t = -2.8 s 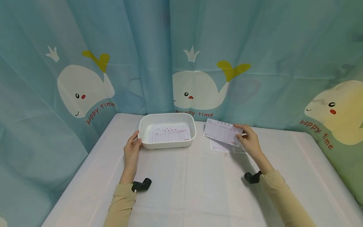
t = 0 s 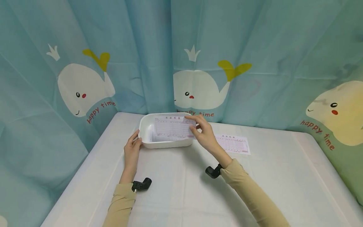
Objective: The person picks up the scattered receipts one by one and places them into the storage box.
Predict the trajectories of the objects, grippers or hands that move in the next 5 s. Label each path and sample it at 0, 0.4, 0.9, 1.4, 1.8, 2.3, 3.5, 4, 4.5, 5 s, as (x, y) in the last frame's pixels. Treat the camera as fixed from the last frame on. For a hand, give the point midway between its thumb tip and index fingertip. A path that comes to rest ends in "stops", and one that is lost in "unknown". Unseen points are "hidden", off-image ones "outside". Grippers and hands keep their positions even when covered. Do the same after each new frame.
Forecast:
white receipt with pink print: (175, 127) (171, 126) (169, 130) (170, 132) stops
right hand: (188, 122) (181, 121) (178, 125) (185, 124) (194, 124) (204, 126) (231, 135) (237, 137) (241, 138) (243, 139)

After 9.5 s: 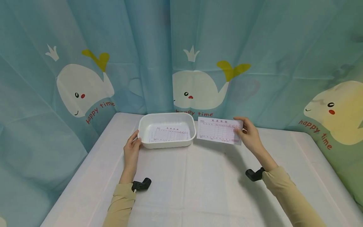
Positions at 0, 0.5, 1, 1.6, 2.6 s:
white receipt with pink print: (220, 131) (214, 126) (203, 123) (183, 127) (169, 130)
right hand: (235, 124) (229, 118) (217, 115) (196, 118) (181, 121)

